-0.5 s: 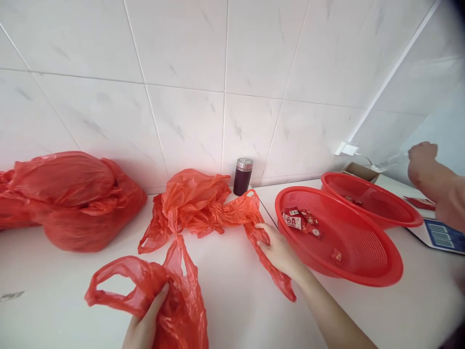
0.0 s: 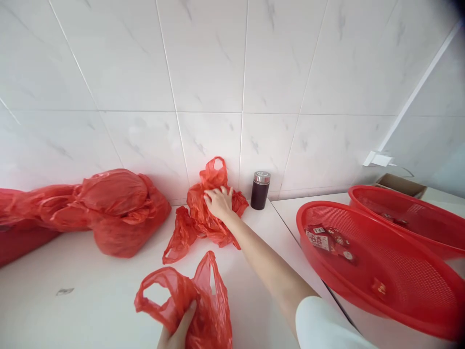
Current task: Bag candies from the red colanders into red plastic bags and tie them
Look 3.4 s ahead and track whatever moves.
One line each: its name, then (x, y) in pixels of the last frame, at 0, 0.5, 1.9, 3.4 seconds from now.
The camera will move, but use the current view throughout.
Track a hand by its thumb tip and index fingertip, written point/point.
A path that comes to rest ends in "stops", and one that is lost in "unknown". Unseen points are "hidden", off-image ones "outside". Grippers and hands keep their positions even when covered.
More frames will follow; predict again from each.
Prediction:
red plastic bag: (200, 305) hidden (245, 321) hidden
red plastic bag: (234, 208) (237, 216) (243, 215) (243, 215)
red plastic colander: (378, 267) (378, 267) (378, 267) (309, 246)
handful of red candy packets: (328, 241) (328, 241) (328, 241) (328, 257)
right hand: (208, 198)/(207, 194) (210, 209)/(209, 204) outside (306, 225)/(293, 218)

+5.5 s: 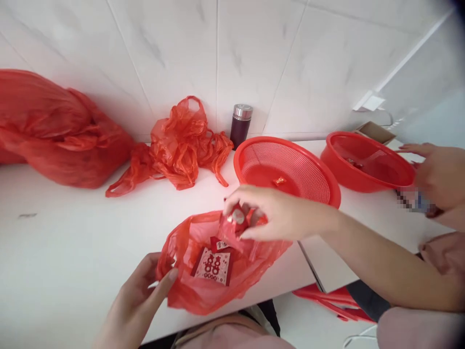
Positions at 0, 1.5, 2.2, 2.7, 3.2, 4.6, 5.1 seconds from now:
red plastic bag: (214, 264) hidden (199, 269) (149, 255) (124, 220) (143, 233) (137, 238)
red plastic colander: (367, 163) (367, 163) (367, 163) (367, 163) (367, 163) (343, 215) (306, 175)
handful of red candy packets: (224, 247) hidden (211, 271) hidden hidden hidden hidden
small red and gold candy: (280, 181) hidden (215, 253) hidden hidden hidden hidden
handful of wrapped candies: hidden hidden hidden (300, 214) (300, 214) (304, 209) (275, 179)

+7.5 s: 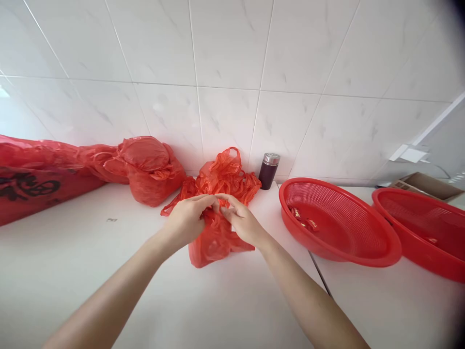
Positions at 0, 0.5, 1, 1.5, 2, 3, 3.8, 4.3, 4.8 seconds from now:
red plastic bag: (217, 240) (218, 252) (212, 254) (217, 251) (217, 246) (213, 243) (202, 253) (53, 240) hidden
red plastic bag: (249, 186) (249, 186) (249, 186) (249, 186) (249, 186) (249, 186) (245, 188) (243, 204) (243, 270)
bunch of crumpled red plastic bags: (222, 176) (222, 176) (222, 176) (222, 176) (222, 176) (222, 176) (222, 176) (222, 176) (217, 188)
left hand: (201, 216)/(216, 216) (204, 223)/(210, 221) (187, 241)/(191, 239) (205, 229)/(202, 243) (204, 229)/(201, 245) (198, 221)/(200, 228) (195, 238)/(198, 233) (178, 228)/(178, 219) (237, 207)/(236, 200)
right hand: (221, 205)/(214, 196) (235, 204)/(231, 204) (233, 228)/(234, 216) (227, 235)/(226, 230) (237, 232)/(240, 228) (227, 226)/(237, 232) (245, 209)/(244, 208) (239, 236)/(235, 235) (281, 327)/(287, 336)

